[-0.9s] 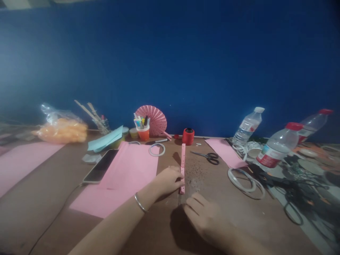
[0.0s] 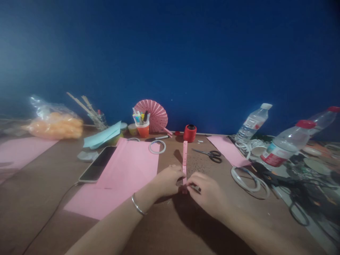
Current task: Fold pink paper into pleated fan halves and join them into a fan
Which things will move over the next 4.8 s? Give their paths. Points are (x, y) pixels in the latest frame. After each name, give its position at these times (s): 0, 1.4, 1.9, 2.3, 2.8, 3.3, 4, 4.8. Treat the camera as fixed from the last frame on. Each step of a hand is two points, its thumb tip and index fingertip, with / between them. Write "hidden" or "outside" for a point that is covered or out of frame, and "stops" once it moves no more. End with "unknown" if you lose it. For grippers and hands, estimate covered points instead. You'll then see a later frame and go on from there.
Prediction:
left hand: (185, 186)/(184, 185) (188, 194)/(185, 182) (189, 194)/(187, 183) (189, 193)/(189, 181) (182, 189)/(189, 189) (179, 198)/(187, 196) (173, 208)/(170, 210) (181, 190)/(185, 193)
right hand: (192, 187)/(188, 189) (188, 180)/(186, 183) (188, 180)/(186, 183) (187, 179)/(189, 177) (190, 180)/(188, 178) (188, 179)/(189, 176) (184, 182)/(187, 174) (187, 182)/(186, 174)

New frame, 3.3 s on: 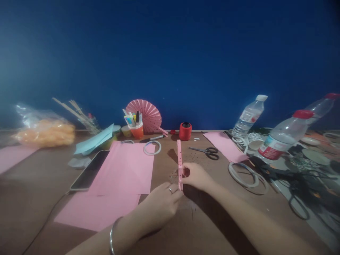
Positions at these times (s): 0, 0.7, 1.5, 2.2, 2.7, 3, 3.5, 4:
pleated pink paper fan with punched holes: (180, 167) (180, 169) (181, 169) (167, 166) (174, 162) (182, 154) (181, 152) (177, 154)
left hand: (174, 202)/(183, 199) (168, 212)/(165, 214) (176, 193)/(180, 195) (167, 184)/(160, 170) (152, 184)/(157, 168) (144, 169)/(149, 162) (175, 157)/(175, 153) (175, 156)/(174, 153)
right hand: (183, 180)/(185, 177) (180, 183)/(183, 175) (183, 183)/(182, 175) (179, 160)/(178, 161) (179, 158)/(180, 156) (184, 152)/(187, 150) (186, 154)/(186, 150) (179, 157)/(179, 154)

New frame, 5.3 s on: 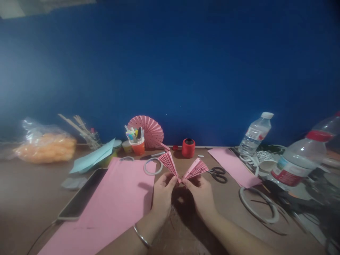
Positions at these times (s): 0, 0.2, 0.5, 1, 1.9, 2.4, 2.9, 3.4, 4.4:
pleated pink paper fan with punched holes: (181, 174) (182, 170) (183, 169) (184, 168) (183, 168) (185, 174) (192, 173) (194, 171) (194, 168)
left hand: (176, 177)/(176, 175) (178, 178)/(178, 176) (181, 180)/(182, 179) (183, 182)/(184, 180) (181, 179)/(183, 180) (177, 178)/(177, 179) (181, 182)/(182, 179) (179, 181)/(181, 180) (179, 184)/(180, 184)

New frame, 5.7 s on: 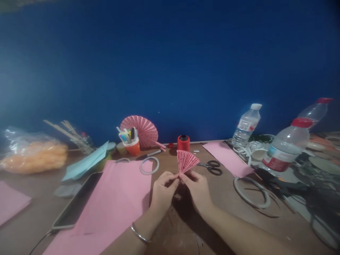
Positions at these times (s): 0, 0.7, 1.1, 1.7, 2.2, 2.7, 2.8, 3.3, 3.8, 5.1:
pleated pink paper fan with punched holes: (186, 162) (176, 171) (174, 172) (177, 177) (181, 180) (181, 181) (180, 181) (178, 179) (175, 175) (182, 178)
left hand: (179, 180)/(181, 180) (175, 175)/(173, 170) (175, 175)/(173, 169) (177, 177)/(175, 170) (179, 179)/(178, 172) (178, 179)/(178, 172) (177, 177)/(174, 169) (172, 174)/(164, 167) (175, 177)/(166, 167) (181, 179)/(180, 182)
right hand: (182, 175)/(180, 175) (177, 180)/(175, 181) (176, 181)/(175, 179) (180, 176)/(178, 173) (182, 174)/(184, 176) (181, 176)/(183, 178) (181, 176)/(183, 176) (184, 175)/(183, 166) (178, 179)/(181, 176) (182, 172)/(182, 178)

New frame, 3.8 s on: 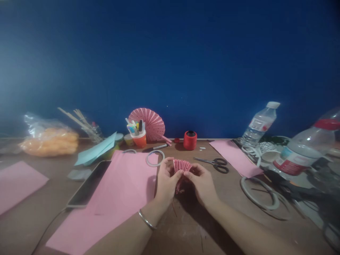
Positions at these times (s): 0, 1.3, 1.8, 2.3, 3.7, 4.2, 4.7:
pleated pink paper fan with punched holes: (182, 169) (188, 172) (190, 167) (191, 167) (186, 158) (182, 155) (191, 161)
left hand: (181, 170)/(173, 160) (187, 173)/(186, 176) (187, 171)/(186, 174) (186, 172)/(186, 172) (185, 171)/(184, 169) (179, 167)/(180, 165) (187, 174)/(187, 173)
right hand: (184, 173)/(187, 170) (189, 166)/(188, 172) (191, 163)/(189, 164) (198, 158)/(195, 157) (191, 162)/(192, 163) (197, 159)/(196, 158) (199, 157)/(199, 152)

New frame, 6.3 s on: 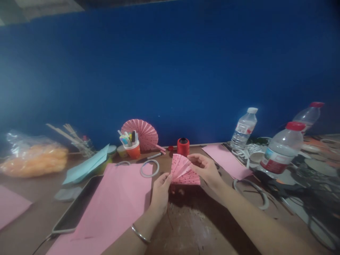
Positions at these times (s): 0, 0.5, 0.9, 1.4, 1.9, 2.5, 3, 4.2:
pleated pink paper fan with punched holes: (183, 171) (180, 172) (180, 178) (180, 177) (175, 175) (179, 173) (184, 175) (184, 175)
left hand: (173, 176)/(177, 177) (169, 174)/(172, 174) (171, 175)/(172, 173) (171, 175)/(171, 173) (162, 173)/(162, 176) (174, 176)/(167, 169) (179, 181)/(172, 166) (178, 182)/(174, 164)
right hand: (191, 165)/(189, 158) (188, 169)/(186, 169) (189, 170)/(186, 173) (188, 171)/(185, 172) (188, 173)/(185, 174) (189, 174)/(186, 175) (194, 167)/(191, 167) (195, 167)/(192, 168)

